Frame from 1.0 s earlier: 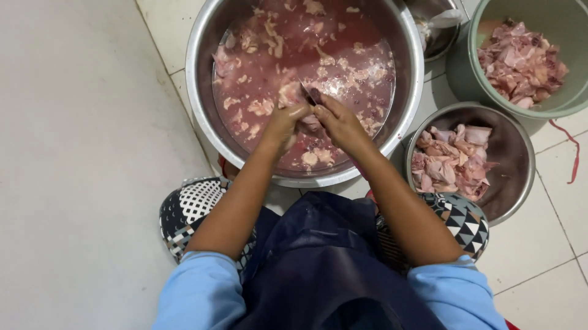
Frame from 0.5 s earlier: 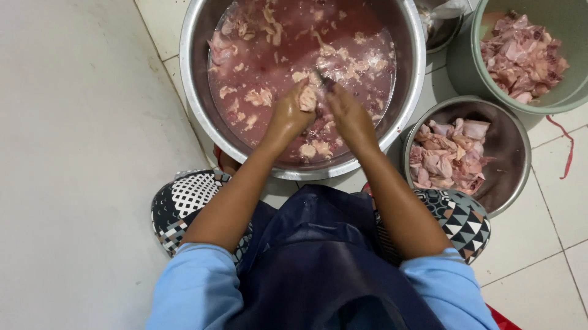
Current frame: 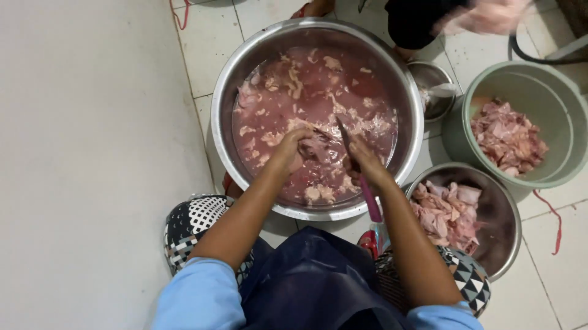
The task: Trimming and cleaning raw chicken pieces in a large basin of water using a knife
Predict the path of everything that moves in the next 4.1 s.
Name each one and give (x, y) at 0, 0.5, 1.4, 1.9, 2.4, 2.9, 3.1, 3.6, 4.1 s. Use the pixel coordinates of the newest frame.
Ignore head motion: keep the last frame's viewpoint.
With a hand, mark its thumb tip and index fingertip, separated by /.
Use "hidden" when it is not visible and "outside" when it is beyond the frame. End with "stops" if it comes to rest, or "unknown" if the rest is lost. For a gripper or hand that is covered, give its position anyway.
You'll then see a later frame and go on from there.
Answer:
knife with pink handle: (356, 165) (339, 158) (330, 146) (332, 150) (331, 147) (334, 149) (336, 150) (356, 166) (338, 149)
raw chicken piece: (314, 146) (311, 138) (299, 126) (303, 128) (305, 127) (301, 124) (297, 124) (305, 129) (317, 137)
left hand: (311, 134)/(310, 132) (321, 132)/(314, 139) (313, 134)/(307, 120) (315, 139)/(314, 123) (314, 136)/(311, 121) (313, 132)/(307, 115) (310, 127)/(301, 115) (313, 143)/(307, 131) (312, 119)/(321, 126)
right hand: (352, 143)/(351, 131) (339, 139)/(336, 128) (328, 156)/(326, 140) (334, 164)/(331, 149) (331, 162)/(328, 147) (341, 160)/(337, 146) (332, 162)/(335, 146) (348, 145)/(345, 124) (320, 170)/(331, 133)

